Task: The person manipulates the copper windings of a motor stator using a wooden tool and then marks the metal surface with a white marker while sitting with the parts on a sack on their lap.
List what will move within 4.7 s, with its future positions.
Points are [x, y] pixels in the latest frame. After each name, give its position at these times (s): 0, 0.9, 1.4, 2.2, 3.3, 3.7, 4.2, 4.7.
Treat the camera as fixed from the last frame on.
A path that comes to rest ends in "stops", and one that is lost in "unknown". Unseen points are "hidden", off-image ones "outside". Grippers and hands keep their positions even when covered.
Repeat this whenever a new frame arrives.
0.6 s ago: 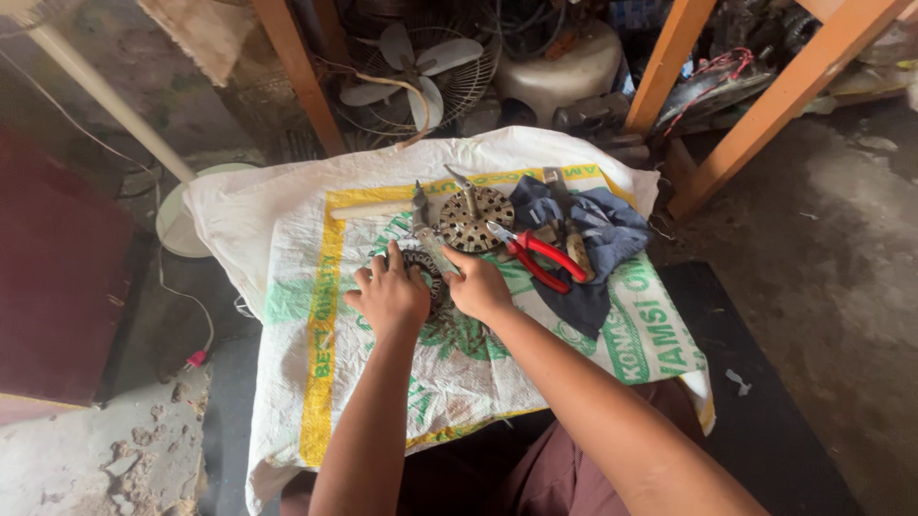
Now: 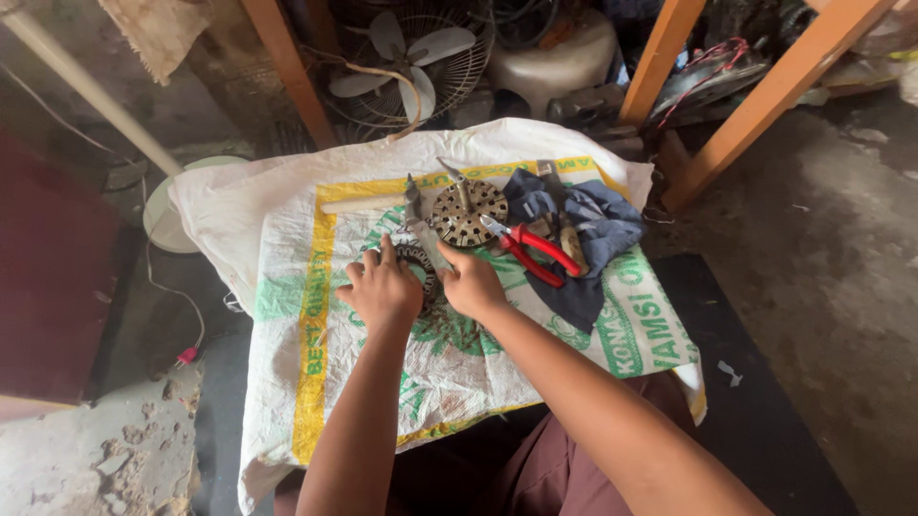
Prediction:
flat metal file: [430, 247] [435, 253] [440, 264] [431, 246] stops

